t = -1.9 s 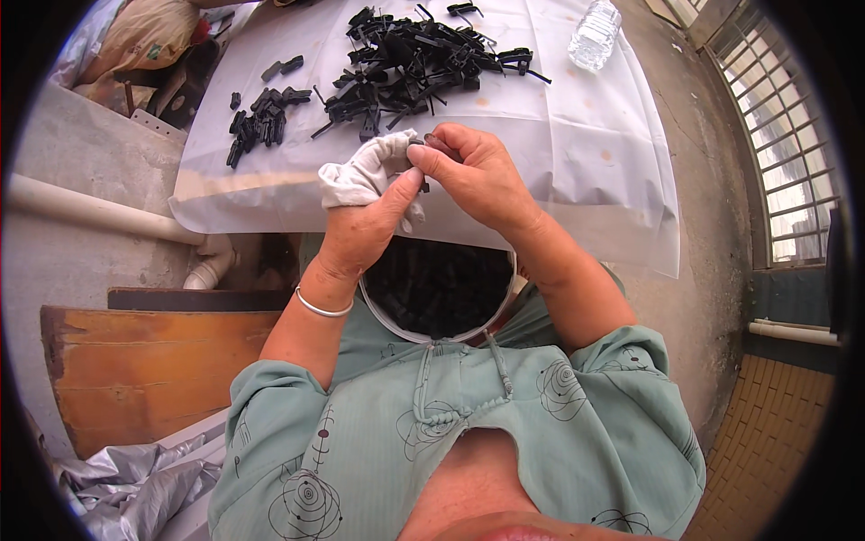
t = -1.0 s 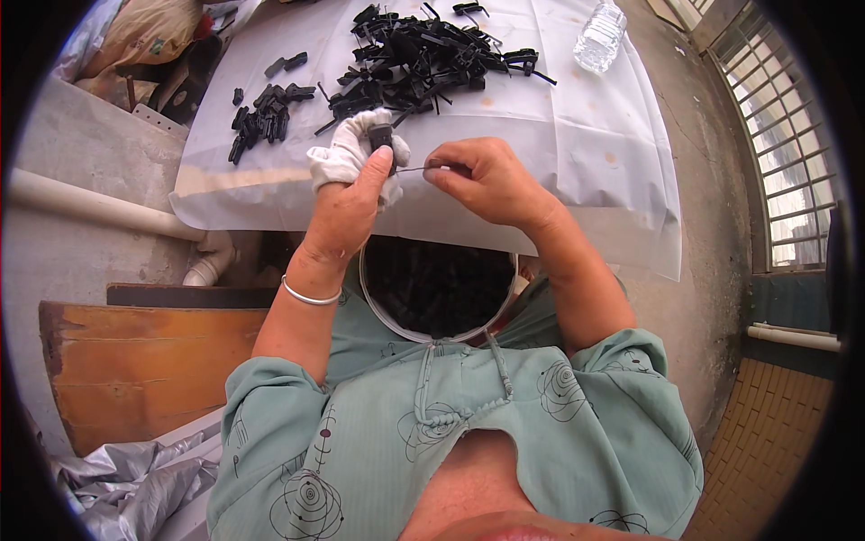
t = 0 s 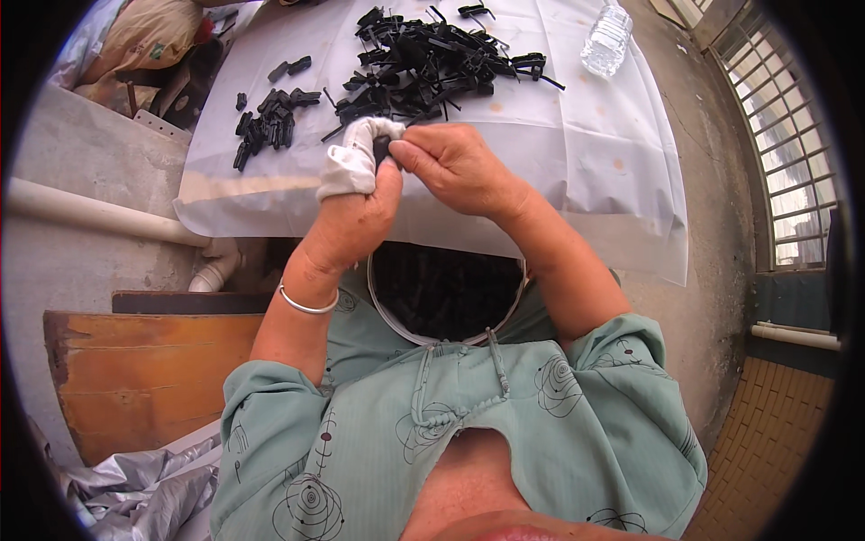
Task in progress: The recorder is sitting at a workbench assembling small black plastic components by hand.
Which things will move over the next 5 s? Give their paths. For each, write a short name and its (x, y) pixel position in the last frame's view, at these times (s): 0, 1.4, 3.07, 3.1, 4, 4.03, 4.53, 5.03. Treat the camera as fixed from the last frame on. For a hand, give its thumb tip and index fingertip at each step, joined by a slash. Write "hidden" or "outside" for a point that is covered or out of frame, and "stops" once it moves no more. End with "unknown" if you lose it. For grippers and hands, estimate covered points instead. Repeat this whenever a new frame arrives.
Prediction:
black plastic clip part: hidden (433, 153) (424, 157) (428, 158) (315, 101) stops
black plastic clip part: hidden (530, 127) (530, 127) (530, 127) (507, 149) (492, 158) (476, 181) (464, 155)
left hand: (380, 156)/(384, 128) (435, 174)/(437, 149) (439, 174)/(452, 154) (440, 175)/(452, 154) (458, 162)/(452, 131) (466, 161)/(459, 130) (470, 174)/(477, 153) (465, 168)/(465, 143)
right hand: (401, 144)/(416, 152) (440, 158)/(447, 175) (453, 163)/(458, 170) (450, 166)/(456, 174) (530, 172)/(536, 163) (519, 180)/(526, 171) (470, 151)/(486, 163) (480, 153)/(478, 174)

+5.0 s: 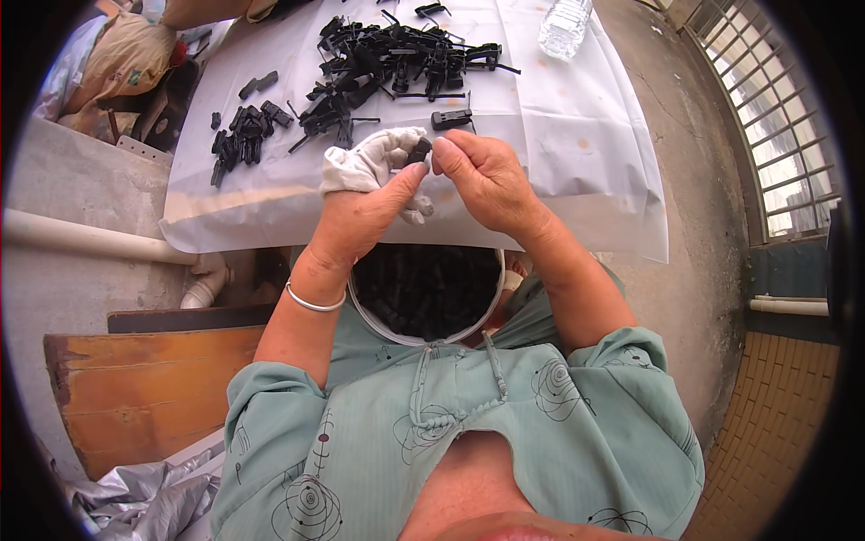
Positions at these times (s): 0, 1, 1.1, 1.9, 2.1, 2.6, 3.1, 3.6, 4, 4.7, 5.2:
black plastic clip part: (419, 151) (407, 155) (403, 154) (400, 161) (405, 162) hidden hidden hidden hidden hidden hidden
black plastic clip part: (451, 119) (451, 119) (451, 119) (451, 119) (451, 119) (443, 119) (409, 159) (413, 164) (401, 173) (398, 170) (374, 162)
left hand: (421, 165)/(422, 140) (407, 176)/(404, 148) (403, 168)/(400, 142) (410, 171)/(419, 150) (410, 175)/(415, 151) (292, 130)/(276, 93) (410, 166)/(403, 139) (417, 177)/(416, 148) (410, 180)/(404, 152) (403, 177)/(399, 148) (381, 166)/(382, 139)
right hand: (435, 148)/(438, 169) (414, 154)/(416, 174) (417, 155)/(419, 172) (421, 167)/(430, 175) (411, 169)/(419, 182) (440, 122)/(450, 119) (416, 156)/(426, 159) (415, 149)/(434, 166) (407, 163)/(416, 180) (404, 159)/(407, 177) (416, 171)/(417, 161)

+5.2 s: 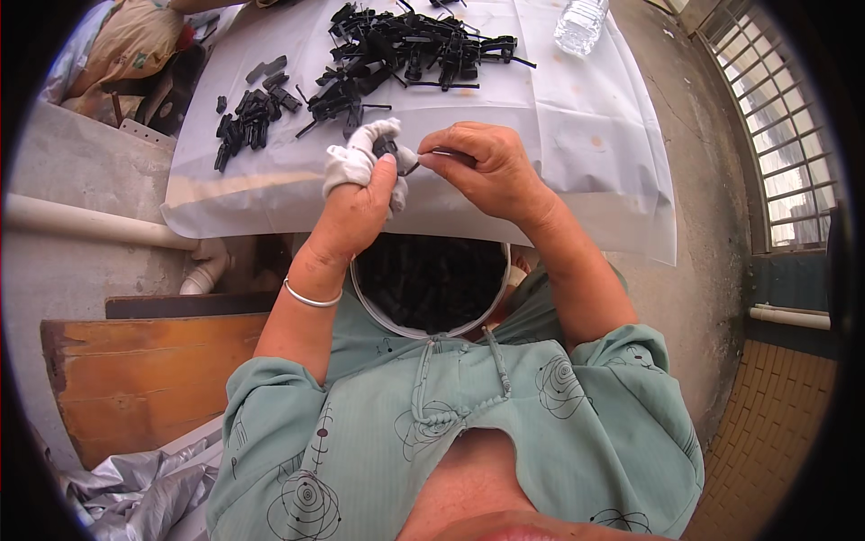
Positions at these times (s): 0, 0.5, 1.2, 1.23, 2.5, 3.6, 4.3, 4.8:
black plastic clip part: (447, 73) (447, 73) (450, 83) (448, 85) (409, 150) (398, 154) hidden hidden
black plastic clip part: (354, 120) (354, 120) (354, 120) (354, 120) (354, 120) (354, 120) (374, 123) (416, 142)
left hand: (391, 154)/(393, 127) (413, 171)/(417, 147) (309, 123)/(297, 91) (325, 127)/(315, 99) (411, 163)/(410, 134) (404, 171)/(406, 143) (353, 157)/(350, 142) (412, 151)/(414, 131)
right hand: (426, 160)/(427, 150) (419, 161)/(429, 170) (469, 100)/(479, 99) (467, 105)/(476, 103) (412, 148)/(409, 165) (403, 158)/(412, 173) (406, 116)/(419, 113) (407, 152)/(441, 157)

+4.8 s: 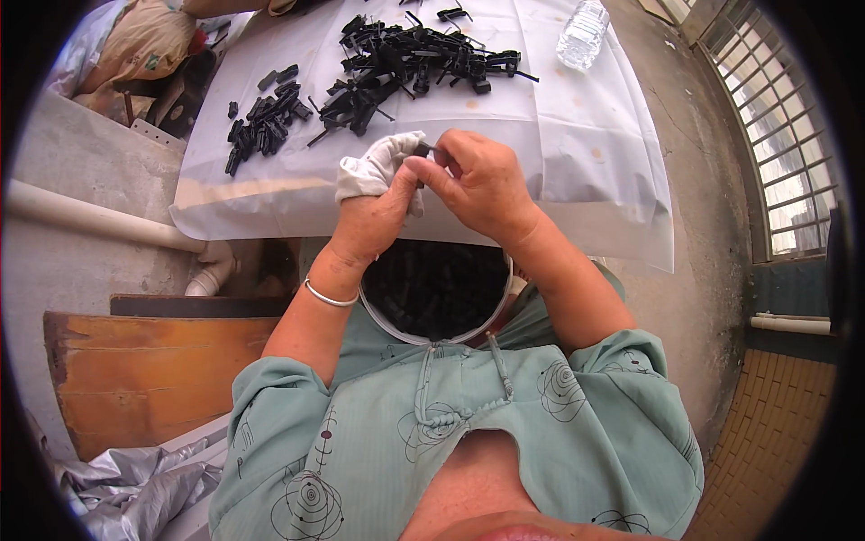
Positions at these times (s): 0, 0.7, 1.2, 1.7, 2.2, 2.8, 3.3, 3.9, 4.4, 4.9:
black plastic clip part: (423, 151) (410, 167) (411, 162) (389, 146) (390, 158) hidden hidden hidden hidden hidden
black plastic clip part: hidden hidden hidden hidden hidden hidden (384, 149) (423, 156) (415, 152) (412, 153)
left hand: (419, 160)/(421, 142) (418, 173)/(416, 148) (412, 170)/(414, 143) (396, 152)/(399, 128) (400, 166)/(411, 149) (308, 126)/(294, 89) (367, 153)/(384, 148) (419, 167)/(424, 143) (418, 165)/(414, 135) (420, 170)/(416, 143)
right hand: (414, 161)/(446, 167) (417, 157)/(426, 174) (416, 155)/(419, 174) (432, 168)/(427, 153) (411, 168)/(421, 173) (381, 123)/(398, 129) (412, 161)/(419, 163) (425, 154)/(438, 159) (425, 154)/(422, 174) (419, 157)/(417, 179)

